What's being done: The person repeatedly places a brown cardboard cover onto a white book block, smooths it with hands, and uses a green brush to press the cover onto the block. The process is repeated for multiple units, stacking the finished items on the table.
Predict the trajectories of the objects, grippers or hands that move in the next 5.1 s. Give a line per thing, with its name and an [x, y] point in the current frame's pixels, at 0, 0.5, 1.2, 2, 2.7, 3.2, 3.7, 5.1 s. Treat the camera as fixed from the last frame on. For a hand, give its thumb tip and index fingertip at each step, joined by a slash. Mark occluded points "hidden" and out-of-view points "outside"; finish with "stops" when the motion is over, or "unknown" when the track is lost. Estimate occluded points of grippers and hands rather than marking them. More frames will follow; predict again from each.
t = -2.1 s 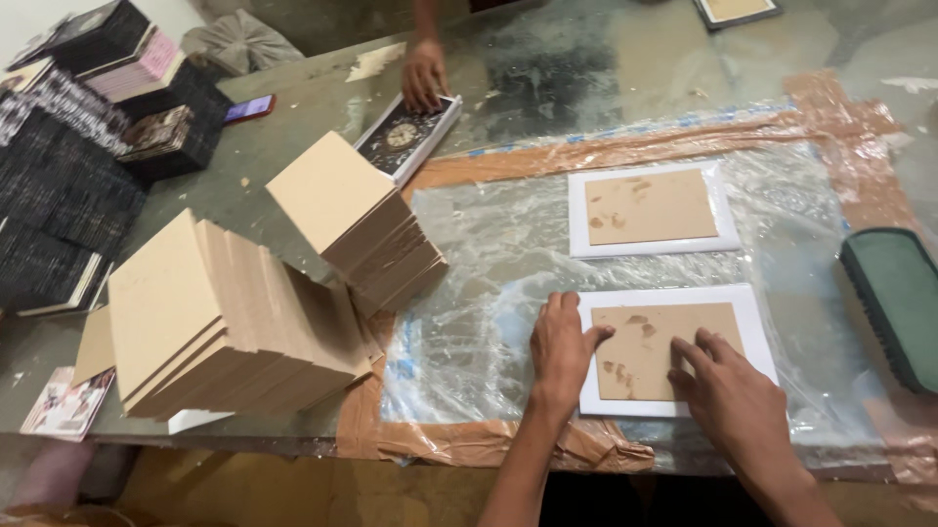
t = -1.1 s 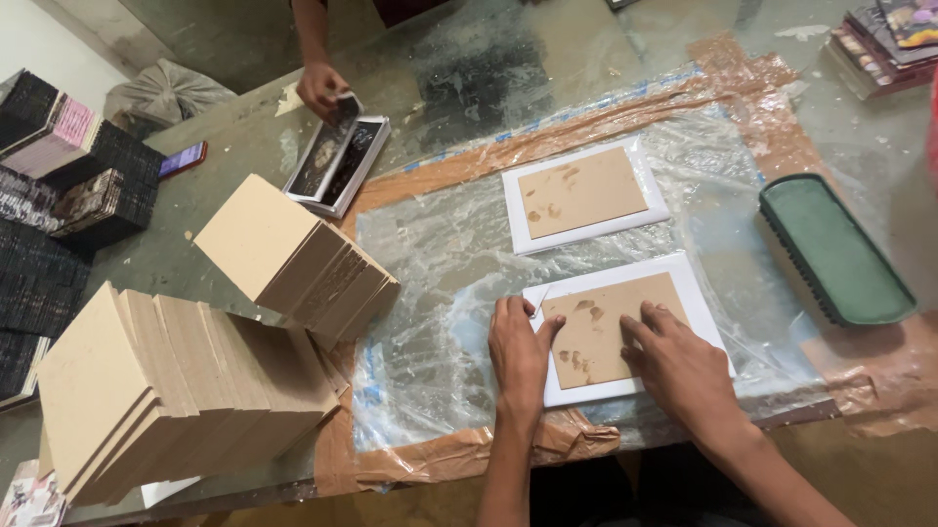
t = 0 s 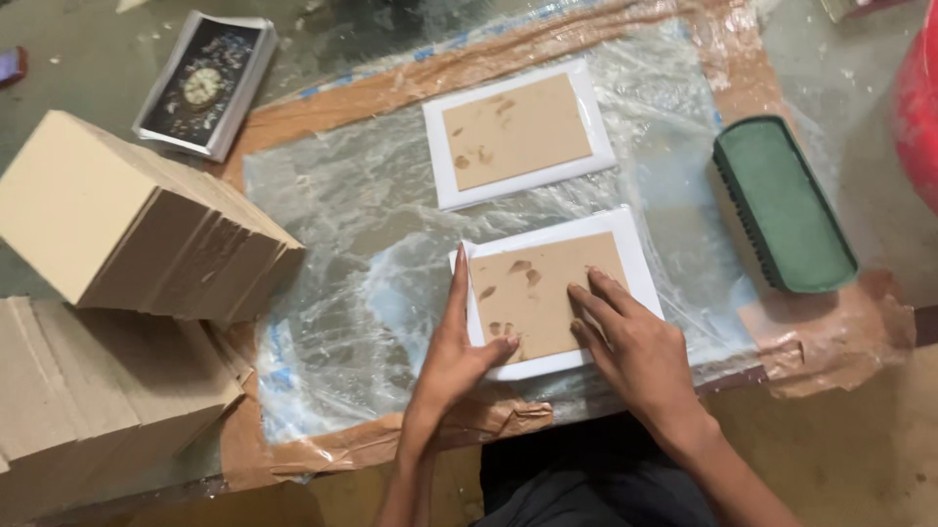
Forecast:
green brush: [784, 205] [784, 205] [784, 205] [776, 171] [794, 167] [824, 202] [858, 266] [820, 224]
brown cardboard on white sheet: [551, 297] [559, 274] [539, 122] [517, 118] stops
left hand: [515, 339]/[461, 251] [500, 330]/[449, 252] [483, 168]/[436, 100] [510, 351]/[486, 259] [503, 345]/[477, 257] stops
right hand: [580, 327]/[575, 289] [703, 338]/[699, 295] [866, 398]/[856, 360] [751, 222]/[798, 168] [773, 168]/[817, 138] [794, 210]/[856, 177] [818, 277]/[886, 246] [774, 253]/[829, 214]

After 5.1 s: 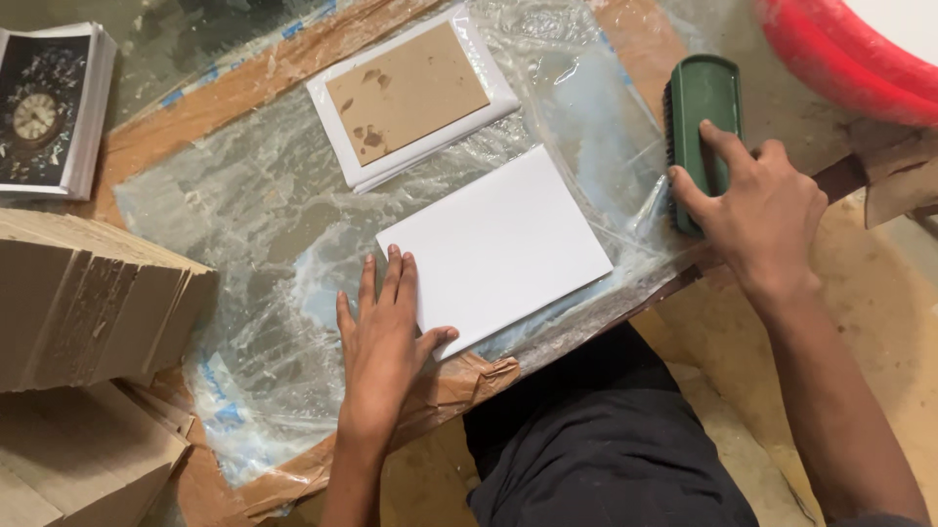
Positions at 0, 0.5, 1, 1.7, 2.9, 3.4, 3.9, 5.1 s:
green brush: [703, 142] [681, 163] [607, 125] [589, 180] hidden [682, 108] stops
brown cardboard cover: hidden hidden hidden hidden outside [256, 278] [489, 250] [495, 245]
left hand: [456, 335]/[404, 255] [460, 328]/[408, 248] [464, 326]/[410, 243] [448, 329]/[391, 251] [6, 194]/outside unknown
right hand: [677, 177]/[712, 130] [664, 189]/[689, 145] [603, 182]/[611, 127] [561, 226]/[571, 166] unknown

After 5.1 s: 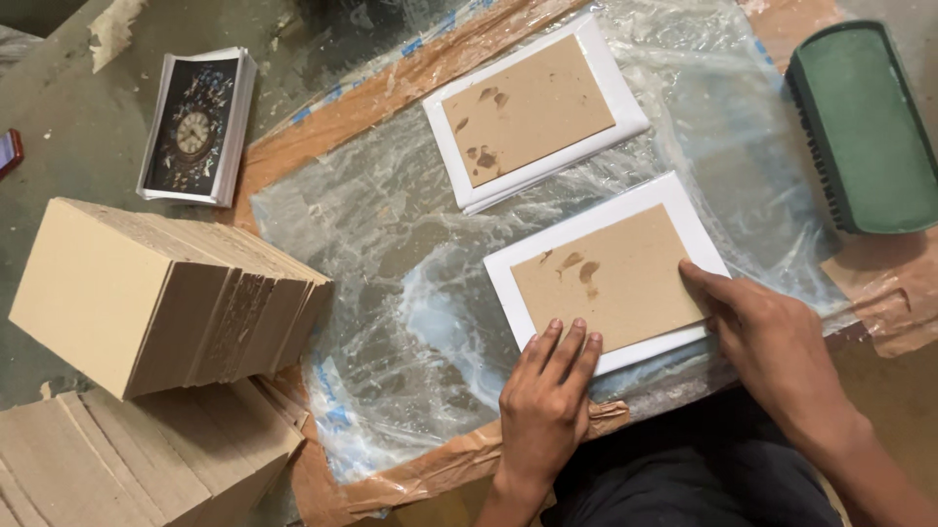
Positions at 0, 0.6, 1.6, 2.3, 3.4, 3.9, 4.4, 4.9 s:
green brush: [868, 129] [868, 129] [868, 129] [868, 129] [868, 129] [868, 129] [868, 129] outside
brown cardboard cover: [608, 285] [599, 290] [608, 292] [607, 294] [540, 202] [519, 106] [511, 102] [511, 102]
white paper sheet: [608, 283] [608, 283] [608, 283] [611, 285] [540, 205] [522, 110] [514, 104] [514, 104]
left hand: [577, 378]/[596, 336] [550, 327]/[532, 295] [523, 290]/[485, 266] [503, 281]/[490, 279] [482, 267]/[407, 193] [479, 157]/[437, 90] [539, 342]/[495, 248] [543, 365]/[504, 273]
right hand: [706, 304]/[689, 265] [690, 308]/[678, 274] [662, 318]/[603, 274] [648, 322]/[605, 278] [913, 348]/[902, 304] [885, 367]/[877, 326] [878, 207]/[937, 154] outside

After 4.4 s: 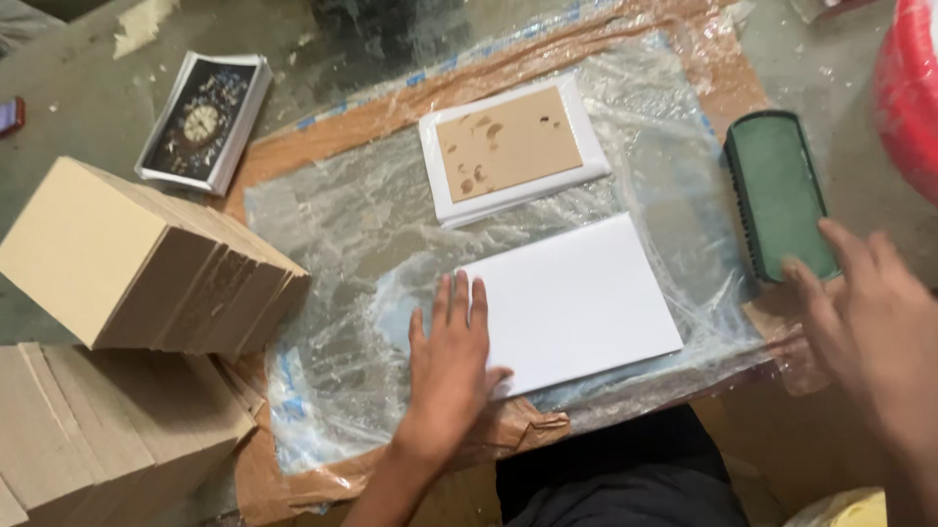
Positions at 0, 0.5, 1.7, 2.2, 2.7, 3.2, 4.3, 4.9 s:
green brush: [780, 196] [933, 31] [703, 196] [799, 198] [659, 262] [464, 319] [759, 212] [759, 212]
brown cardboard cover: [78, 249] [78, 249] [78, 249] [78, 249] [78, 249] [78, 249] [9, 230] [564, 314]
left hand: [505, 364]/[476, 273] [506, 388]/[481, 299] [501, 383]/[478, 295] [506, 385]/[482, 297] [491, 372]/[475, 297] [744, 373]/[717, 315] [76, 224]/[52, 247] [520, 391]/[534, 354]
right hand: [789, 271]/[833, 235] [909, 151]/outside [689, 248]/[703, 192] [757, 237]/[797, 176] [632, 306]/[653, 244] [457, 373]/[482, 293] [709, 350]/[705, 298] [637, 333]/[638, 295]

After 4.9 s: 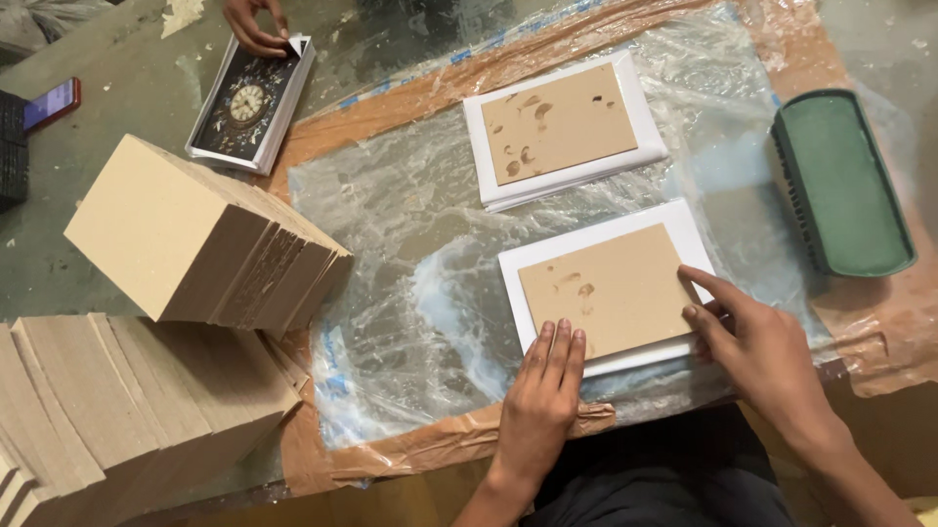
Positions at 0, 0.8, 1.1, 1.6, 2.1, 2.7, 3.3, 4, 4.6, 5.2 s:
left hand: [560, 372]/[576, 335] [560, 389]/[577, 336] [561, 380]/[581, 337] [563, 374]/[579, 342] [537, 300]/[492, 263] [537, 300]/[497, 275] [537, 296]/[498, 271] [538, 297]/[501, 284] [549, 347]/[499, 305] [530, 336]/[501, 310]
right hand: [688, 315]/[689, 275] [700, 318]/[684, 274] [708, 318]/[685, 271] [699, 313]/[679, 275] [638, 343]/[620, 293] [633, 342]/[620, 294] [635, 337]/[623, 293] [633, 337]/[622, 292] [626, 337]/[616, 293] [624, 339]/[615, 292]

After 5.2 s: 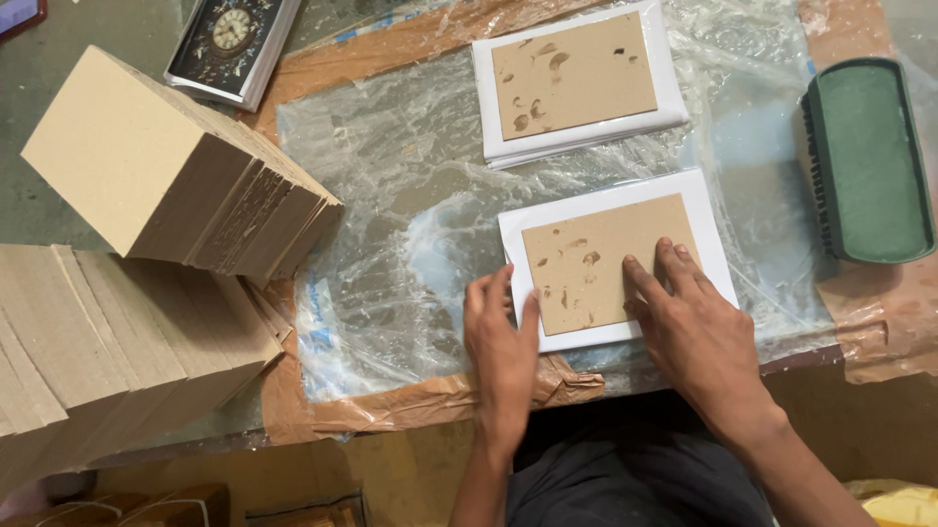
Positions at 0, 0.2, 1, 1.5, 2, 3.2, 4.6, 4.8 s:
green brush: [869, 161] [869, 161] [869, 161] [869, 161] [869, 161] [558, 255] [846, 167] [846, 167]
brown cardboard cover: [613, 265] [615, 263] [613, 264] [568, 52] [577, 72] stops
brown cardboard cover: [113, 148] [113, 148] [113, 148] [113, 148] [113, 148] [113, 148] [558, 208] [606, 262]
white paper sheet: [616, 261] [618, 260] [619, 259] [575, 56] [579, 76] stops
left hand: [537, 298]/[509, 269] [519, 268]/[507, 269] [585, 316]/[522, 243] [527, 135]/[477, 67] [504, 196]/[451, 127] [805, 350]/[769, 286] [470, 280]/[483, 239] [550, 332]/[578, 292]
right hand: [635, 307]/[632, 259] [638, 307]/[634, 260] [622, 298]/[609, 250] [794, 362]/[784, 313] [842, 330]/[846, 279] [528, 296]/[552, 223] [751, 290]/[740, 235] [703, 297]/[694, 259]

